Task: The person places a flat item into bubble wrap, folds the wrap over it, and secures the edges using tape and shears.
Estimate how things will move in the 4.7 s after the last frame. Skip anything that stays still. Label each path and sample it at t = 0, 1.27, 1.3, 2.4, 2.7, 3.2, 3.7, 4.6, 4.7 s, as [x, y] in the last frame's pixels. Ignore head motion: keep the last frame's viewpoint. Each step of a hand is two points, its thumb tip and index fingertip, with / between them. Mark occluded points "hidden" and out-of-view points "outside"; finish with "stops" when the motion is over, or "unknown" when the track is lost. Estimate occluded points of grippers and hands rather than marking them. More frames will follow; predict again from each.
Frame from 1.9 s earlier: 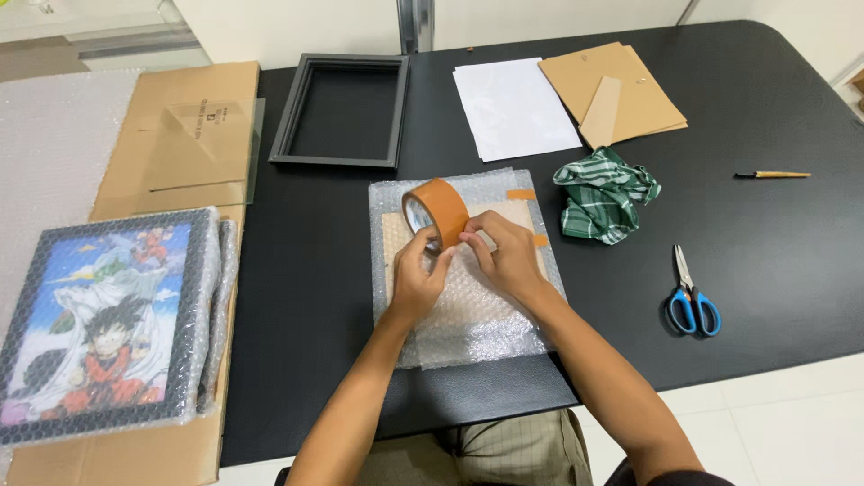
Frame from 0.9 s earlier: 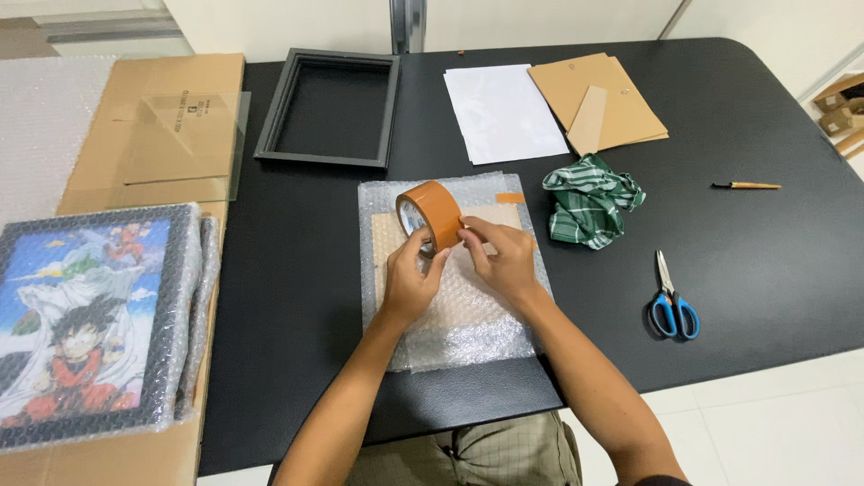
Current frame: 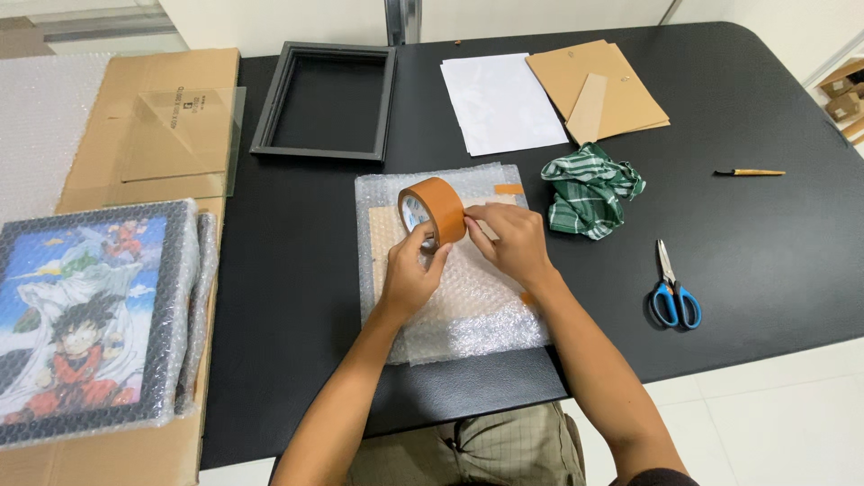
orange packing tape roll: [432, 212] [434, 211] [435, 211] [439, 213] [450, 218] [450, 220] [449, 218] [504, 243] [519, 246]
left hand: [452, 246]/[445, 232] [452, 246]/[446, 233] [451, 245]/[446, 232] [452, 245]/[449, 232] [444, 246]/[421, 190] [448, 240]/[457, 216] [456, 222]/[448, 219] [500, 207]/[499, 209] [516, 209]/[515, 212]
right hand: [470, 218]/[468, 217] [468, 226]/[472, 225] [466, 230]/[471, 229] [471, 214]/[471, 219] [469, 220]/[473, 229] [470, 226]/[472, 233] [455, 238]/[461, 215] [522, 205]/[519, 210] [539, 207]/[535, 214]

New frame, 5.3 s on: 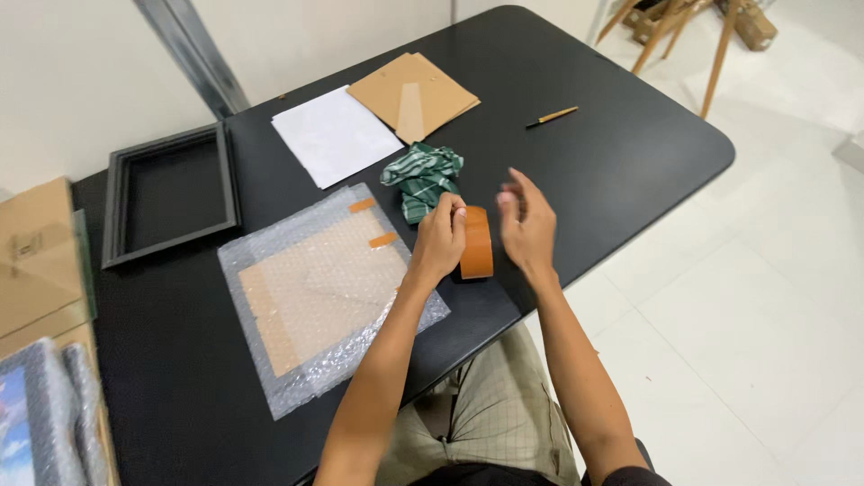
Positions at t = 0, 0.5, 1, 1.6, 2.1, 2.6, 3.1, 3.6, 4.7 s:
orange packing tape roll: [474, 243] [483, 249] [480, 248] [483, 253] [486, 255] [488, 255] stops
blue-handled scissors: [517, 231] [517, 234] [552, 244] [531, 236] [527, 234] [532, 234] [538, 238] stops
left hand: [459, 209]/[462, 212] [477, 217]/[479, 219] [480, 237]/[478, 216] [484, 247]/[481, 221] [490, 249]/[487, 222] stops
right hand: [508, 193]/[510, 174] [522, 247]/[533, 242] [562, 267]/[561, 243] [537, 255]/[534, 245] [535, 253]/[531, 242] [542, 249]/[539, 243] [550, 270]/[551, 250] [556, 255]/[550, 246] [553, 261]/[548, 251]

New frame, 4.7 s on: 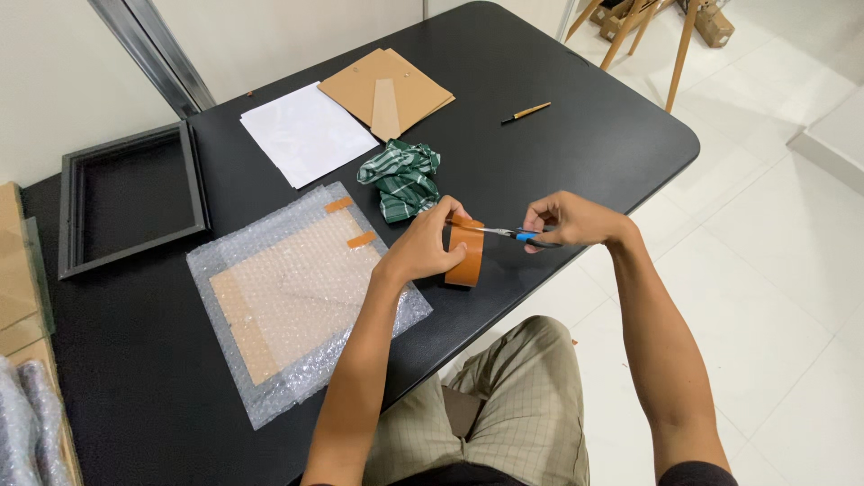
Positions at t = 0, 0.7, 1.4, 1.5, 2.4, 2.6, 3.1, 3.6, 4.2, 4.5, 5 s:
orange packing tape roll: [464, 255] [462, 245] [465, 230] stops
blue-handled scissors: [514, 234] [498, 228] [510, 233] stops
bubble wrap around a picture frame: [302, 296] [302, 296] [302, 296] [302, 296] [316, 285] [320, 285] [312, 290] stops
short orange tape strip: [467, 223] [458, 208] [367, 210] [354, 210] [267, 198] [259, 213] [252, 203] [254, 211] [256, 203] [258, 205] [256, 218]
left hand: [464, 249]/[462, 222] [460, 231]/[451, 210] [371, 243]/[365, 213] [349, 249]/[351, 218] [258, 226]/[261, 209] [269, 224]/[261, 208] [255, 227]/[258, 225] [246, 221]/[255, 210] [259, 230]/[261, 224] [256, 234]/[259, 225] [261, 225]/[260, 222]
right hand: [527, 253]/[522, 243] [502, 237]/[508, 224] [428, 236]/[437, 215] [392, 231]/[392, 222] [272, 185]/[269, 191] [256, 200]/[255, 202] [253, 189]/[243, 181] [254, 198]/[236, 202] [261, 190]/[240, 171] [264, 195]/[244, 180] [259, 207]/[238, 198]

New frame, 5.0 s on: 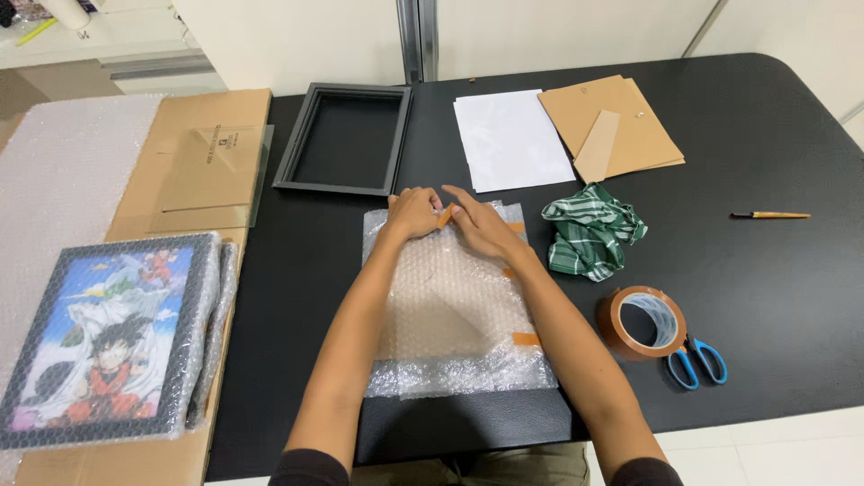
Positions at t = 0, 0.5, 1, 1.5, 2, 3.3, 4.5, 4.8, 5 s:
short orange tape strip: [445, 216] [452, 208] [457, 202] [449, 214] [456, 203] [448, 229] stops
left hand: [441, 217]/[440, 212] [440, 221]/[439, 216] [439, 220]/[443, 211] [439, 215]/[443, 212] [439, 222]/[443, 218] [439, 249]/[440, 232] [391, 221]/[396, 205] [381, 226]/[382, 219] [378, 229]/[377, 227]
right hand: [454, 209]/[438, 190] [463, 199]/[454, 174] [469, 195]/[457, 177] [458, 206]/[448, 184] [466, 195]/[454, 171] [447, 226]/[446, 227] [489, 221]/[480, 198] [498, 218]/[494, 215] [496, 226]/[493, 220]

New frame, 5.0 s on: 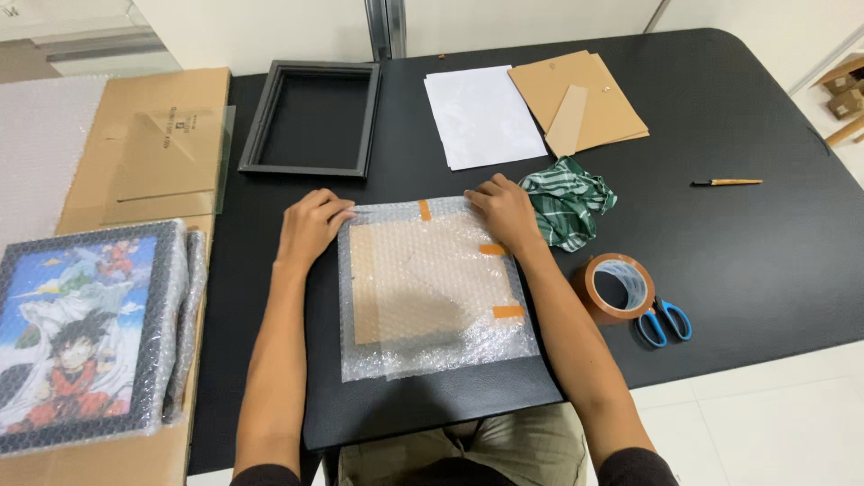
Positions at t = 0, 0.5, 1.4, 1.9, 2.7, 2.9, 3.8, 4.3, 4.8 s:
orange packing tape roll: [614, 289] [614, 289] [613, 306] [623, 324] stops
blue-handled scissors: [659, 312] [659, 312] [659, 312] [659, 312] [659, 312] [659, 312] [726, 351] [692, 334] [690, 334]
left hand: [353, 212]/[351, 209] [328, 233]/[346, 219] [631, 339]/[630, 262] [640, 351]/[656, 308] [653, 305]/[644, 307] [653, 303]/[646, 303] [639, 334]/[649, 305] stops
right hand: [472, 204]/[468, 198] [490, 229]/[473, 210] [606, 334]/[617, 319] [651, 313]/[655, 308] [659, 310]/[655, 311] [673, 308]/[665, 301] [732, 382]/[735, 348] [705, 360]/[700, 328] [708, 358]/[701, 335]

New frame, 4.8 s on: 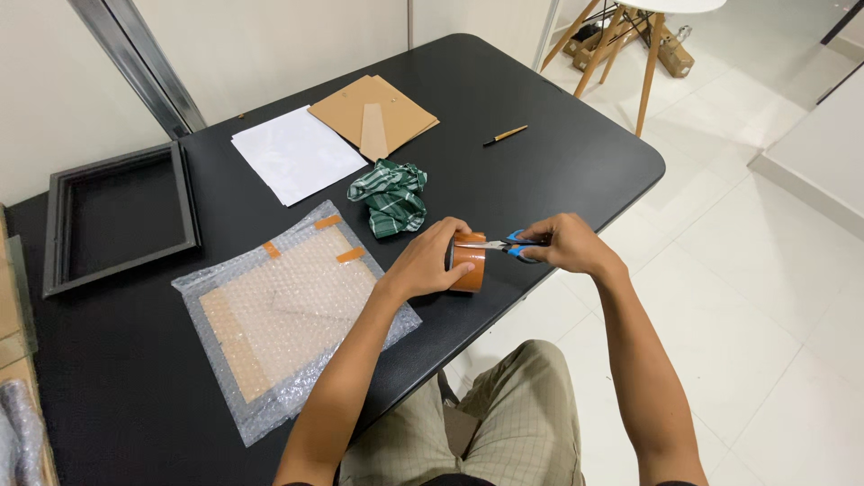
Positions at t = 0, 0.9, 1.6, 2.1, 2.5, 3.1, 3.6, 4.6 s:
orange packing tape roll: [467, 263] [443, 249] [445, 241] stops
blue-handled scissors: [505, 246] hidden [487, 255] stops
bubble wrap around a picture frame: [293, 315] [293, 315] [293, 315] [293, 311] [301, 316] [295, 302] [291, 301] [279, 290]
short orange tape strip: [468, 238] [423, 222] [323, 289] [307, 298] [304, 322] [306, 311] [302, 328] [288, 273]
left hand: [472, 266]/[467, 236] [446, 249]/[419, 225] [324, 315]/[322, 288] [334, 368]/[326, 352] [340, 375]/[326, 362] [329, 361]/[310, 340] [332, 362]/[313, 342] [318, 335]/[307, 326]
right hand: [525, 257]/[514, 244] [454, 252]/[450, 249] [326, 287]/[325, 272] [321, 315]/[312, 296] [331, 351]/[311, 319] [331, 349]/[313, 313] [340, 342]/[315, 331] [325, 331]/[292, 275]

